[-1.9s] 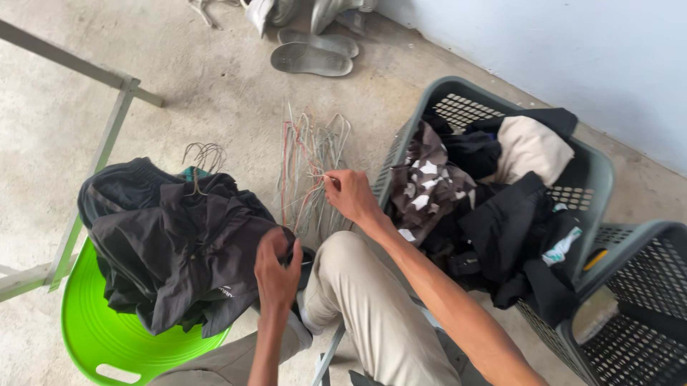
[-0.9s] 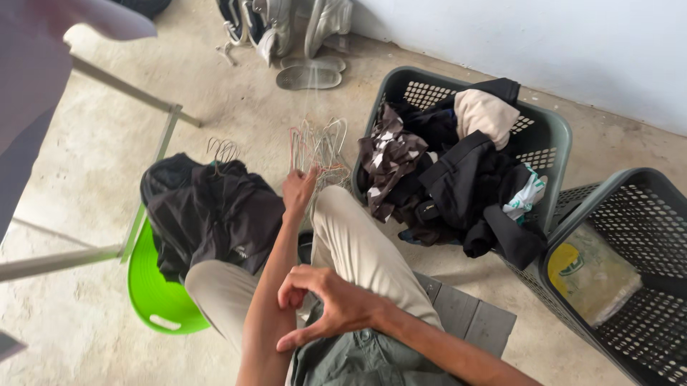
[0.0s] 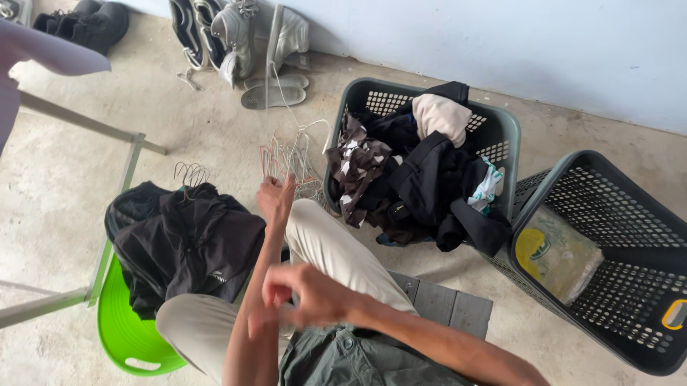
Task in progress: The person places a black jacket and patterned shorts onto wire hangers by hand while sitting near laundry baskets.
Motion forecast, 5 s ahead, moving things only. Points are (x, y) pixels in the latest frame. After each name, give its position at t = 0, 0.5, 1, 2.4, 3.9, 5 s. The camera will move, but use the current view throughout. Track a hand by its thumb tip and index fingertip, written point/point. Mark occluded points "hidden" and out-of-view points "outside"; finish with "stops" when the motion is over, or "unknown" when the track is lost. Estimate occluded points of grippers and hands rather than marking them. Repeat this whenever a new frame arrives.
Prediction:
white wire hanger: (290, 123) (365, 193) (363, 253) (457, 191) (485, 191) (446, 181)
brown and white patterned shorts: (357, 163) (357, 163) (357, 163) (366, 154) (355, 157) (372, 151)
left hand: (291, 174)/(280, 188) (312, 212)/(302, 230) (323, 213)/(304, 213) (370, 183)/(362, 154) (379, 202)/(369, 182) (426, 164)/(419, 187)
right hand: (264, 316)/(276, 298) (388, 170)/(343, 185) (375, 231)/(360, 245) (458, 195)/(455, 210) (464, 214)/(478, 199) (425, 202)/(432, 179)

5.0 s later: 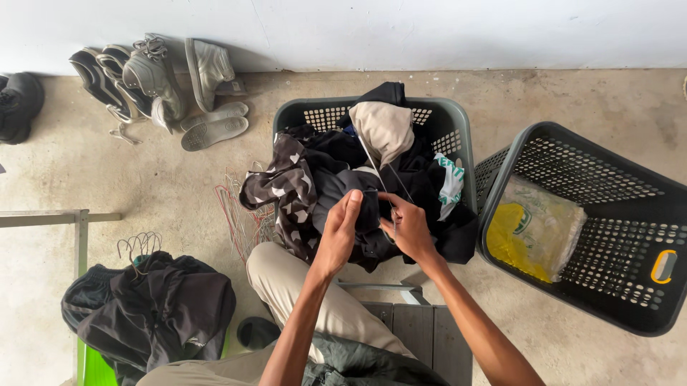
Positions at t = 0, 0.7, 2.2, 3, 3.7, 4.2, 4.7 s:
white wire hanger: (391, 193) (428, 169) (419, 214) (377, 224) (493, 195) (382, 209) (339, 236)
black jacket with light lining: (360, 204) (379, 187) (341, 165) (351, 218) (339, 245) (317, 234) (305, 238)
left hand: (355, 192)/(357, 215) (360, 221)/(353, 207) (371, 258)/(351, 224) (315, 232)/(329, 248) (230, 270)/(243, 267) (233, 260)/(261, 255) (260, 283)/(238, 269)
right hand: (375, 221)/(377, 194) (407, 180)/(423, 194) (372, 210)/(380, 214) (353, 265)/(365, 256) (473, 199)/(472, 189) (394, 221)/(387, 226) (328, 271)/(342, 258)

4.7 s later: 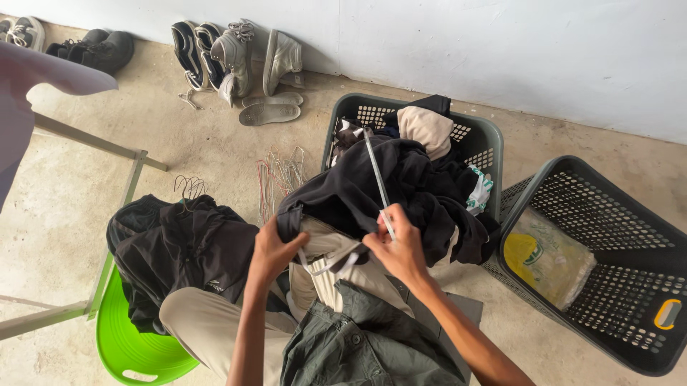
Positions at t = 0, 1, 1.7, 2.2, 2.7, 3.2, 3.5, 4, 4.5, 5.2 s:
white wire hanger: (383, 204) (368, 207) (322, 141) (331, 85) (328, 188) (351, 223) (367, 228) (362, 226) (313, 225) (296, 202)
black jacket with light lining: (360, 193) (358, 215) (303, 164) (317, 126) (239, 277) (273, 321) (279, 325) (284, 342) (261, 345) (230, 329)
left hand: (304, 232)/(285, 218) (321, 250)/(321, 239) (382, 244)/(336, 186) (326, 211)/(330, 199) (205, 324)/(177, 307) (260, 365)/(247, 336) (261, 382)/(222, 340) (317, 263)/(307, 272) (261, 284)/(267, 297) (167, 279)/(179, 289)
right hand: (367, 232)/(382, 223) (357, 223)/(353, 197) (281, 157)/(305, 176) (287, 69)/(333, 96) (304, 168)/(341, 177) (341, 263)/(375, 263) (361, 249)/(385, 252) (378, 191)/(394, 218) (315, 195)/(339, 205) (302, 191)/(325, 215)

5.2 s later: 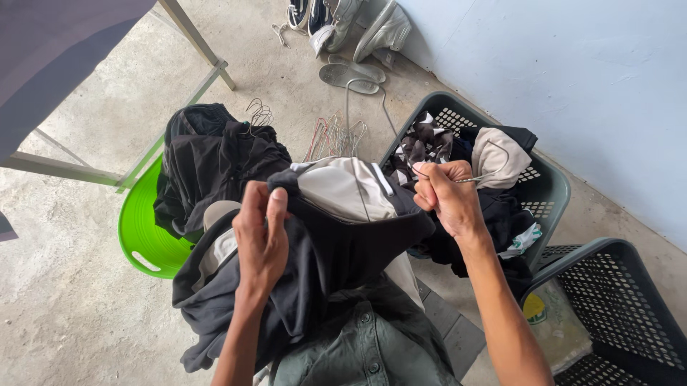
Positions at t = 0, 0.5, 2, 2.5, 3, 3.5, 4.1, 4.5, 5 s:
white wire hanger: (408, 172) (406, 203) (417, 203) (408, 238) (425, 188) (416, 193) (425, 193) (448, 190) (417, 203)
black jacket with light lining: (306, 257) (297, 257) (290, 229) (303, 208) (315, 202) (308, 209) (332, 224) (323, 213) (319, 224)
left hand: (279, 185)/(278, 200) (314, 192)/(305, 177) (354, 234)/(342, 248) (353, 219)/(314, 196) (357, 266)/(343, 249) (355, 281)/(344, 277) (307, 238)/(271, 198) (202, 265)/(188, 253) (307, 267)/(303, 250)
right hand: (419, 164)/(431, 196) (392, 188)/(406, 221) (438, 175)/(427, 214) (451, 197)/(431, 238) (456, 146)/(429, 176) (427, 157)/(404, 183) (407, 177)/(416, 204) (445, 167)/(441, 197) (396, 184)/(400, 215)

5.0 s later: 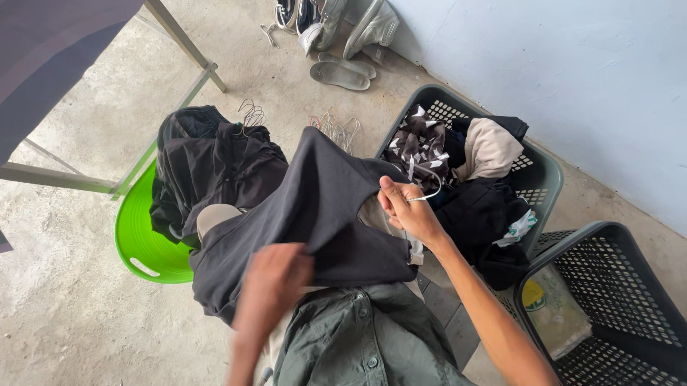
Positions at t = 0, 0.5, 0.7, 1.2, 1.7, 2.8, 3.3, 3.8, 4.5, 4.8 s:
white wire hanger: (408, 198) (403, 181) (402, 178) (399, 170) (395, 168) (441, 178) (440, 192) (444, 184) (439, 207) (437, 211)
black jacket with light lining: (311, 225) (298, 217) (294, 216) (291, 208) (297, 212) (332, 228) (332, 238) (324, 236) (314, 246) (313, 243)
left hand: (302, 269)/(297, 252) (391, 254)/(401, 242) (382, 250)/(392, 232) (375, 267)/(349, 246) (387, 254)/(375, 255) (259, 243)/(250, 235) (234, 241)/(223, 242) (413, 324)/(400, 315) (403, 205)/(396, 199) (400, 224)/(391, 220)
right hand: (386, 181)/(392, 211) (384, 161)/(384, 192) (381, 160)/(383, 191) (380, 151)/(383, 181) (375, 145)/(372, 176) (428, 165)/(435, 190) (425, 179)/(428, 202) (430, 166)/(430, 189) (427, 192)/(431, 218) (425, 193)/(431, 219)

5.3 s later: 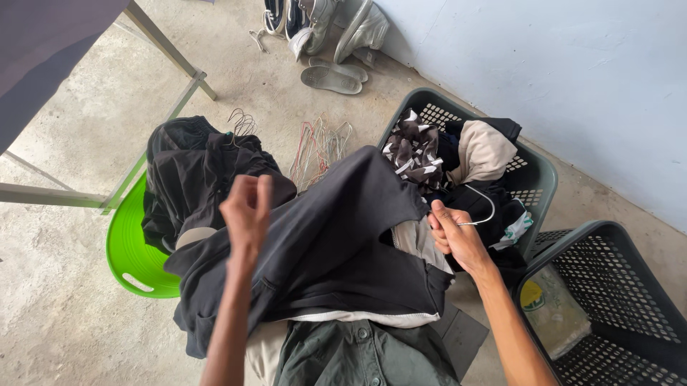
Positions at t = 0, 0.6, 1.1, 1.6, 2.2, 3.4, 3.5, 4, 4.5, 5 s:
white wire hanger: (451, 223) (463, 258) (462, 250) (458, 228) (454, 219) (452, 198) (449, 197) (447, 198) (447, 209) (440, 222)
black jacket with light lining: (317, 252) (328, 268) (320, 255) (314, 263) (312, 251) (334, 246) (334, 246) (333, 251) (326, 247) (319, 249)
left hand: (272, 181)/(265, 187) (269, 287)/(284, 261) (315, 194)/(312, 186) (368, 215)/(351, 204) (411, 260)/(399, 246) (457, 306)/(430, 285) (470, 304)/(441, 294) (460, 332)/(441, 322) (424, 265)/(421, 258) (413, 245)/(396, 224)
right hand: (439, 203)/(440, 230) (445, 239)/(449, 265) (452, 230)/(453, 256) (441, 214)/(442, 238) (439, 205)/(442, 228) (438, 184)/(439, 209) (436, 182)/(436, 208) (433, 182)/(432, 205) (433, 196)/(439, 221) (423, 207)/(429, 233)

